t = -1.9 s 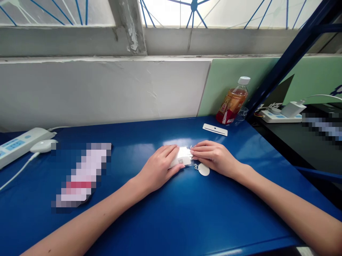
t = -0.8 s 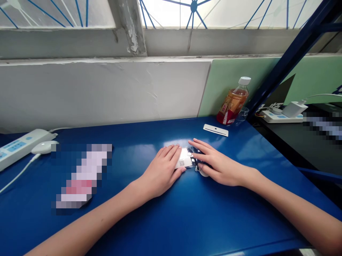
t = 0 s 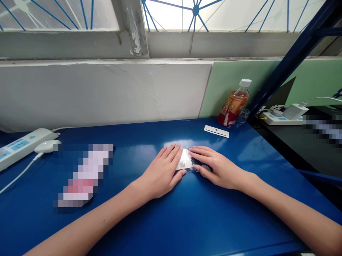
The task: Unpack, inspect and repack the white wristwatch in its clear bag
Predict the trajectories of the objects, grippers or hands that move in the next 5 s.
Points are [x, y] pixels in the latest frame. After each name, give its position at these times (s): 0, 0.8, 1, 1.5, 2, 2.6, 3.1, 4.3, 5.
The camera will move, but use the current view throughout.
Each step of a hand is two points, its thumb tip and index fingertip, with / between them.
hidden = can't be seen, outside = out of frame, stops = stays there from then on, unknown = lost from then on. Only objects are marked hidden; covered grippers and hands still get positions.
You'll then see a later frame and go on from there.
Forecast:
clear plastic bag with white card: [185, 159] [185, 160] [185, 160] [183, 161] [186, 161] [187, 155] [200, 164] [189, 163] [190, 164]
white wristwatch: hidden hidden hidden hidden hidden hidden [202, 159] [189, 157] [190, 159]
left hand: [186, 171]/[184, 151] [185, 169]/[184, 151] [185, 170]/[185, 151] [185, 170]/[178, 147] [186, 171]/[182, 150] [175, 160]/[179, 147] [175, 159]/[177, 143] [186, 178]/[182, 148] [187, 180]/[184, 147]
right hand: [196, 168]/[186, 155] [192, 177]/[186, 157] [194, 168]/[185, 156] [195, 172]/[186, 154] [204, 156]/[192, 150] [206, 156]/[200, 154] [207, 143]/[207, 149] [197, 181]/[189, 148] [198, 176]/[190, 148]

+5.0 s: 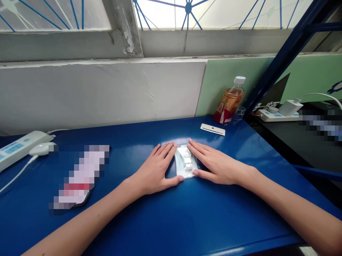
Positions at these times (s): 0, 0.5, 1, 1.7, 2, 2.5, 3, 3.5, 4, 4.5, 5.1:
clear plastic bag with white card: [186, 162] [186, 162] [186, 161] [184, 159] [183, 159] [185, 159] [184, 159] [183, 158] [183, 158] [183, 158] [183, 156]
left hand: [183, 179]/[180, 146] [183, 178]/[180, 146] [183, 178]/[178, 146] [175, 165]/[176, 145] [182, 174]/[178, 148] [180, 173]/[175, 148] [177, 172]/[174, 148] [176, 170]/[173, 148] [176, 169]/[174, 148] [177, 173]/[177, 145] [169, 160]/[175, 146]
right hand: [194, 174]/[186, 147] [193, 174]/[187, 146] [195, 175]/[189, 144] [196, 158]/[191, 144] [196, 163]/[193, 154] [199, 169]/[190, 146] [200, 169]/[191, 145] [199, 170]/[190, 145] [199, 170]/[190, 144] [199, 168]/[192, 145] [199, 160]/[191, 155]

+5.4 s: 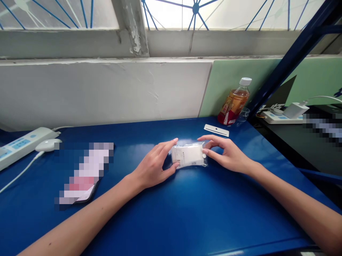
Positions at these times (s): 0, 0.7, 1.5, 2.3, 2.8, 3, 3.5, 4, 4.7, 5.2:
left hand: [176, 162]/[179, 141] [183, 174]/[178, 147] [182, 173]/[183, 148] [181, 175]/[183, 152] [181, 174]/[182, 152] [179, 173]/[181, 152] [174, 169]/[177, 150] [181, 171]/[181, 150] [179, 168]/[179, 150] [179, 168]/[180, 151]
right hand: [203, 152]/[198, 142] [201, 171]/[195, 148] [202, 176]/[192, 149] [200, 159]/[189, 147] [202, 160]/[187, 150] [205, 155]/[189, 147] [205, 154]/[197, 153] [198, 165]/[192, 155] [203, 157]/[195, 153] [198, 165]/[193, 156]

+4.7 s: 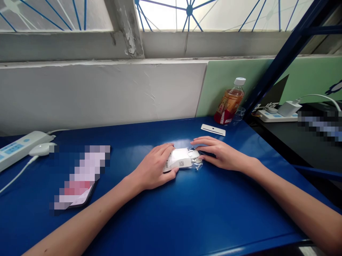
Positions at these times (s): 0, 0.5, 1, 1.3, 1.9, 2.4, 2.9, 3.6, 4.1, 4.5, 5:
white wristwatch: [194, 154] [194, 155] [198, 154] [198, 156] [208, 146] [217, 148] [214, 145] [189, 139] [183, 140] [183, 143] [184, 140]
left hand: [176, 168]/[176, 151] [176, 169]/[177, 152] [176, 168]/[177, 152] [181, 172]/[178, 152] [180, 170]/[177, 151] [180, 171]/[178, 152] [184, 174]/[181, 151] [195, 159]/[205, 164] [188, 149]/[196, 156] [188, 153]/[202, 161] [188, 151]/[201, 160]
right hand: [200, 157]/[192, 153] [196, 165]/[190, 156] [202, 162]/[196, 150] [195, 166]/[189, 155] [207, 149]/[205, 146] [214, 129]/[213, 141] [212, 132]/[197, 130] [184, 123]/[166, 123] [188, 122]/[171, 127] [186, 123]/[168, 131] [185, 124]/[170, 123]

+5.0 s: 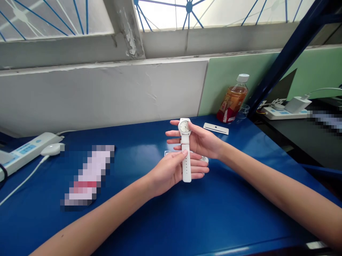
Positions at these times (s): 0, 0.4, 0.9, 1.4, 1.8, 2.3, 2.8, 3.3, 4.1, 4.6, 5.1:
left hand: [189, 150]/[203, 159] [189, 153]/[202, 161] [189, 152]/[202, 161] [189, 152]/[202, 160] [189, 149]/[203, 159] [189, 151]/[203, 160] [188, 150]/[202, 159] [188, 146]/[197, 158] [195, 155]/[202, 159] [195, 154]/[203, 158] [193, 154]/[202, 157]
right hand: [186, 123]/[171, 123] [185, 126]/[168, 129] [188, 121]/[169, 128] [197, 112]/[171, 129] [199, 110]/[172, 128] [198, 110]/[173, 129] [198, 110]/[173, 128] [190, 121]/[175, 124] [183, 128]/[172, 129] [186, 124]/[175, 127] [195, 112]/[173, 127]

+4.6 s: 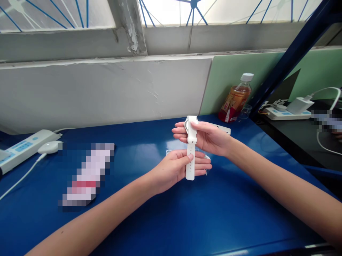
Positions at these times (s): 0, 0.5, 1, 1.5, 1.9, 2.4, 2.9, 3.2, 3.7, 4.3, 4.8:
white wristwatch: [191, 138] [190, 139] [190, 138] [191, 138] [188, 135] [193, 141] [193, 145] [192, 143] [191, 145] [183, 138] [203, 143]
left hand: [199, 154]/[207, 158] [197, 153]/[206, 157] [193, 152]/[203, 154] [193, 155]/[204, 151] [197, 149]/[201, 149] [197, 152]/[202, 155] [203, 155]/[208, 159] [197, 151]/[207, 158] [199, 152]/[206, 159] [186, 143]/[193, 153] [193, 165]/[192, 144]
right hand: [189, 123]/[178, 125] [199, 110]/[177, 126] [197, 112]/[177, 122] [195, 117]/[184, 119] [190, 122]/[177, 127] [200, 109]/[178, 125] [197, 111]/[176, 131] [202, 107]/[177, 130] [200, 108]/[177, 131] [188, 129]/[178, 129] [209, 143]/[205, 137]

